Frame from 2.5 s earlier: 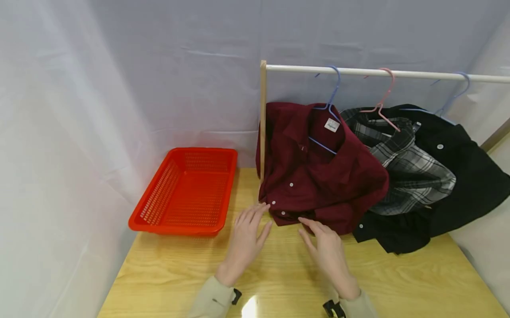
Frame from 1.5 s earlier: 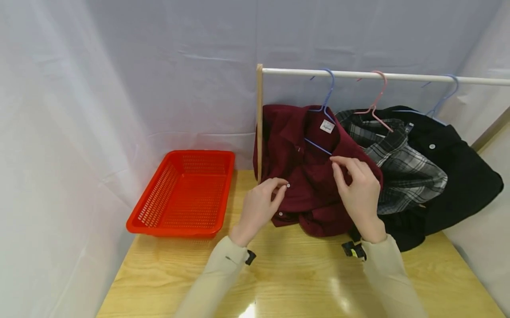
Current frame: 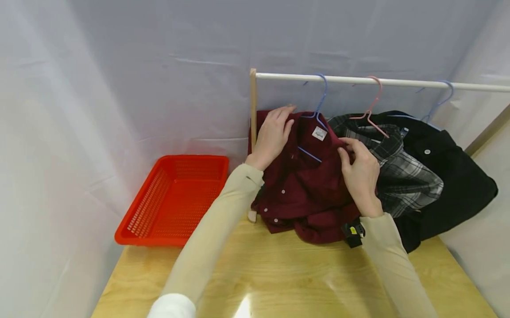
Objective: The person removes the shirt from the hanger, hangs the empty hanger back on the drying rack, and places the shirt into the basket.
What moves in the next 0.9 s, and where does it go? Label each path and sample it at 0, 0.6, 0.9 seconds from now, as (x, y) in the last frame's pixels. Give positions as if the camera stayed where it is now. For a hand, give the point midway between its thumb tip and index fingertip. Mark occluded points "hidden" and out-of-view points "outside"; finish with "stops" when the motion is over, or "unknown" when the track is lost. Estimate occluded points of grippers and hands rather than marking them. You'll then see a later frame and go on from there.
left hand: (286, 116) (293, 116) (296, 112)
right hand: (331, 143) (337, 139) (341, 137)

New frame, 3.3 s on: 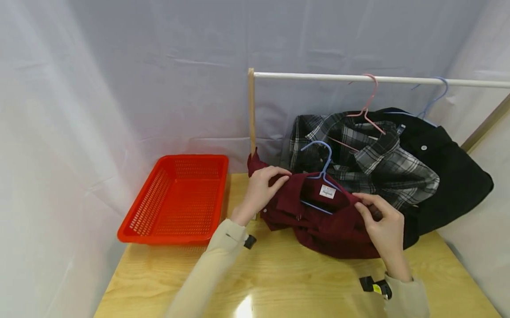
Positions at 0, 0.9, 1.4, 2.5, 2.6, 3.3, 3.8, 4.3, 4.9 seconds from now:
maroon button-up shirt: (317, 210) (300, 217) (294, 222) (294, 224) (295, 224) (294, 222) (297, 219) (299, 217) (303, 216)
blue wire hanger: (322, 187) (302, 213) (291, 220) (302, 222) (302, 221) (296, 214) (300, 210) stops
left hand: (283, 176) (261, 205) (250, 216) (261, 220) (261, 220) (269, 212) (265, 205) (248, 196) (240, 199)
right hand: (346, 198) (327, 220) (315, 223) (305, 217) (305, 214) (299, 207) (303, 205) (305, 206) (305, 208)

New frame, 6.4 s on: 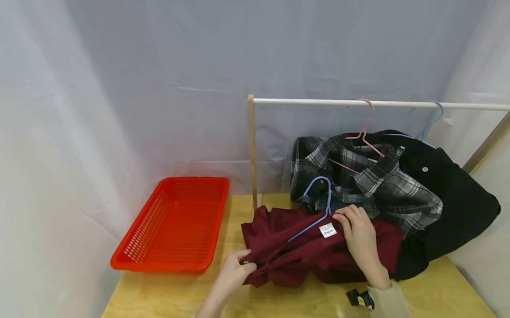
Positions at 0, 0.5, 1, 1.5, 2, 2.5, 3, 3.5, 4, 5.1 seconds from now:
maroon button-up shirt: (314, 246) (313, 250) (312, 251) (317, 252) (316, 253) (316, 255) (318, 255) (316, 254) (313, 260) (310, 260)
blue wire hanger: (328, 223) (324, 228) (324, 228) (331, 226) (333, 227) (333, 230) (338, 229) (336, 230) (324, 236) (322, 237)
left hand: (249, 254) (243, 243) (241, 257) (247, 272) (252, 271) (257, 259) (257, 250) (251, 247) (260, 247) (242, 236)
right hand: (326, 212) (323, 219) (321, 218) (326, 215) (328, 215) (327, 219) (334, 218) (332, 218) (321, 223) (316, 221)

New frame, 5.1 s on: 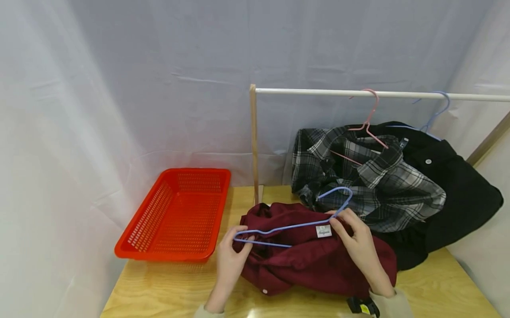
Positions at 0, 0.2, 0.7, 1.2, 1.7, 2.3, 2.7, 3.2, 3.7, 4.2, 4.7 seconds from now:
blue wire hanger: (325, 230) (326, 229) (320, 231) (310, 234) (289, 225) (306, 213) (305, 212) (288, 221) (293, 205) (288, 205) (269, 196)
left hand: (245, 229) (240, 228) (256, 222) (268, 229) (248, 220) (230, 220) (271, 242) (277, 251) (288, 241) (292, 238) (276, 232)
right hand: (319, 214) (321, 215) (313, 220) (308, 225) (306, 225) (320, 217) (318, 217) (306, 218) (301, 211) (295, 215) (287, 222)

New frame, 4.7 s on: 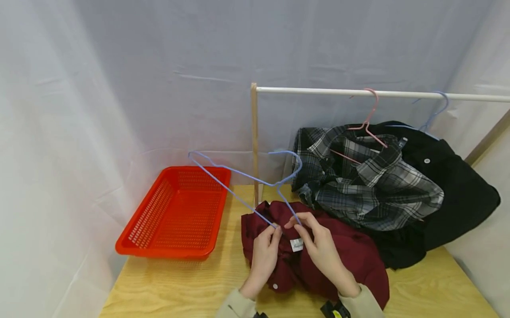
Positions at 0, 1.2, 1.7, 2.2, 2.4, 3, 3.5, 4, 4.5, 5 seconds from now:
blue wire hanger: (269, 194) (297, 160) (326, 150) (333, 130) (337, 127) (323, 142) (320, 142) (316, 140) stops
left hand: (276, 230) (281, 239) (277, 241) (272, 241) (271, 241) (271, 242) (270, 241) (269, 238) (260, 229) (265, 238)
right hand: (286, 220) (313, 189) (361, 167) (371, 138) (374, 134) (355, 145) (344, 158) (347, 173) (317, 221) (311, 248)

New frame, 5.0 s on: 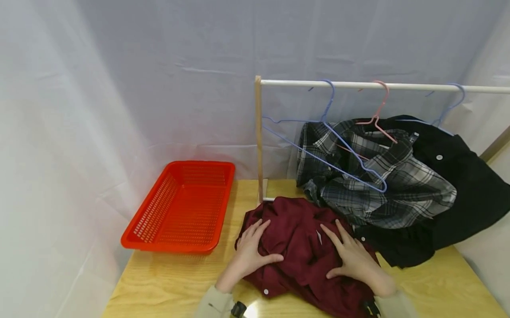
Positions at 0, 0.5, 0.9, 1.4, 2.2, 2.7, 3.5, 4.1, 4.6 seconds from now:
maroon button-up shirt: (305, 253) (300, 253) (300, 254) (297, 257) (294, 262) (282, 256) (286, 261) (279, 261) (274, 248)
left hand: (268, 235) (269, 247) (269, 249) (266, 249) (275, 255) (256, 230) (238, 241) (262, 248) (257, 234)
right hand: (315, 246) (310, 250) (309, 252) (308, 251) (295, 233) (283, 231) (297, 242) unknown

